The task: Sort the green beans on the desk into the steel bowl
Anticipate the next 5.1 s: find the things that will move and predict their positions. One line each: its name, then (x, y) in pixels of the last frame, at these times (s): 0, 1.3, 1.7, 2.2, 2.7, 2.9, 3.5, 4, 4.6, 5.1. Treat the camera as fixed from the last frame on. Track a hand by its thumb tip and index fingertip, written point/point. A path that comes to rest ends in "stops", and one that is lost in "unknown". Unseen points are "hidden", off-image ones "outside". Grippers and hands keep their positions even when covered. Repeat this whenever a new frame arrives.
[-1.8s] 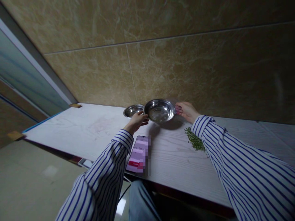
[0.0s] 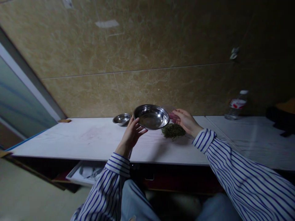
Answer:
large steel bowl: (151, 117) (178, 176) (182, 188) (177, 183) (185, 201) (183, 198) (177, 184) (175, 182) (178, 183) (179, 181)
clear plastic protractor: (172, 115) (196, 132) (197, 132) (190, 129) (194, 131) (194, 131) (190, 124) (189, 124) (187, 129) (185, 132)
left hand: (140, 119)/(139, 114) (158, 169)/(161, 164) (162, 173)/(164, 167) (158, 165)/(160, 159) (164, 184)/(167, 175) (164, 184)/(166, 176) (159, 176)/(161, 170) (158, 174)/(160, 169) (160, 174)/(161, 166) (163, 174)/(164, 166)
right hand: (172, 111)/(174, 113) (200, 133)/(200, 135) (200, 131)/(200, 133) (191, 127)/(191, 130) (195, 128)/(196, 131) (196, 129)/(197, 132) (188, 121)/(188, 120) (187, 122)/(187, 121) (185, 126)/(184, 126) (183, 131)/(186, 133)

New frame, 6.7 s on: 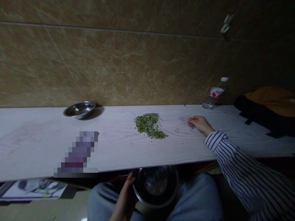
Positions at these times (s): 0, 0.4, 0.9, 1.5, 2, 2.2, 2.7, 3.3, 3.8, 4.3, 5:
large steel bowl: (155, 182) (154, 182) (154, 181) (148, 182) (149, 182) (149, 182) (151, 181) (153, 180) (151, 180) (148, 181) (148, 181)
clear plastic protractor: (187, 122) (176, 125) (163, 128) (149, 110) (148, 116) (147, 118) (148, 125) (153, 128) (153, 127) (147, 133) (148, 137)
left hand: (136, 176)/(136, 164) (134, 176)/(136, 165) (134, 175)/(137, 164) (127, 178)/(129, 166) unknown
right hand: (188, 120)/(188, 121) (177, 123)/(178, 125) (162, 126)/(164, 127) (148, 109)/(148, 107) (149, 116)/(147, 117) (150, 118)/(147, 119) (152, 124)/(149, 125) (156, 127)/(154, 128) (157, 128)/(155, 128) (151, 133)/(148, 135) (153, 137)/(149, 138)

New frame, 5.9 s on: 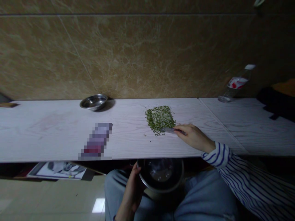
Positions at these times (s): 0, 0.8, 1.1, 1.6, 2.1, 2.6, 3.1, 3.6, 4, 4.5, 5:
large steel bowl: (161, 171) (160, 172) (160, 171) (159, 171) (158, 171) (157, 171) (154, 171) (151, 171) (152, 172) (153, 172) (155, 172)
clear plastic protractor: (171, 130) (172, 131) (169, 134) (168, 132) (167, 133) (162, 132) (157, 133) (153, 131) (151, 133) (157, 135) (160, 135)
left hand: (141, 166)/(142, 156) (141, 167)/(142, 156) (141, 167)/(142, 156) (140, 166)/(141, 156) (140, 167)/(141, 156) (138, 167)/(140, 156) (136, 167)/(137, 158) (133, 169)/(134, 158) (133, 168)/(135, 158) (135, 168)/(136, 158) (137, 169)/(138, 158)
right hand: (175, 131)/(171, 131) (177, 132)/(172, 132) (174, 134)/(170, 133) (172, 133)/(168, 132) (172, 133)/(168, 133) (168, 133)/(164, 133) (162, 132)/(159, 133) (158, 131)/(154, 131) (155, 132)/(152, 133) (163, 134)/(158, 134) (164, 136)/(162, 136)

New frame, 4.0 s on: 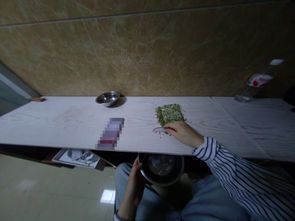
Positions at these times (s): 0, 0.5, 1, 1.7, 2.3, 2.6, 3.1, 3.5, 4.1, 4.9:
large steel bowl: (161, 166) (163, 167) (165, 167) (163, 168) (164, 168) (163, 168) (165, 170) (168, 170) (172, 175) (181, 183)
clear plastic protractor: (161, 130) (167, 132) (171, 132) (161, 141) (162, 148) (161, 148) (158, 149) (167, 149) (172, 146) (199, 134)
left hand: (143, 161)/(145, 152) (146, 162)/(147, 152) (147, 163)/(148, 153) (145, 164)/(146, 154) (145, 165)/(147, 154) (145, 165)/(146, 153) (146, 166)/(148, 155) (149, 165)/(151, 154) (154, 171)/(154, 160) (160, 176)/(160, 164)
right hand: (166, 129)/(162, 130) (174, 131)/(169, 131) (175, 133)/(172, 134) (166, 141)/(163, 142) (167, 147)/(163, 146) (168, 146)/(163, 145) (163, 145)/(158, 145) (174, 147)/(169, 147) (177, 148)/(173, 147) (202, 135)/(199, 133)

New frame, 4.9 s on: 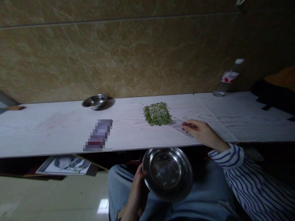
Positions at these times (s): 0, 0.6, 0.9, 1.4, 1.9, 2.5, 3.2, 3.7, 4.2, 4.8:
large steel bowl: (167, 173) (164, 168) (162, 167) (161, 166) (162, 166) (161, 165) (162, 164) (163, 164) stops
clear plastic protractor: (181, 127) (178, 122) (171, 119) (162, 119) (161, 117) (164, 119) (174, 117) (173, 116) (166, 114) (169, 121)
left hand: (147, 169)/(149, 159) (145, 163)/(146, 153) (143, 161)/(145, 152) (142, 162)/(144, 155) (143, 162)/(145, 154) (143, 160)/(144, 152) (145, 159)/(145, 151) (145, 160)/(145, 151) (145, 160)/(145, 151) (147, 160)/(148, 153)
right hand: (183, 127)/(181, 127) (178, 122)/(176, 123) (172, 119)/(170, 119) (164, 118)/(162, 119) (164, 117)/(161, 117) (169, 119)/(165, 119) (177, 117)/(174, 118) (176, 115)/(173, 116) (170, 115)/(166, 115) (174, 120)/(170, 120)

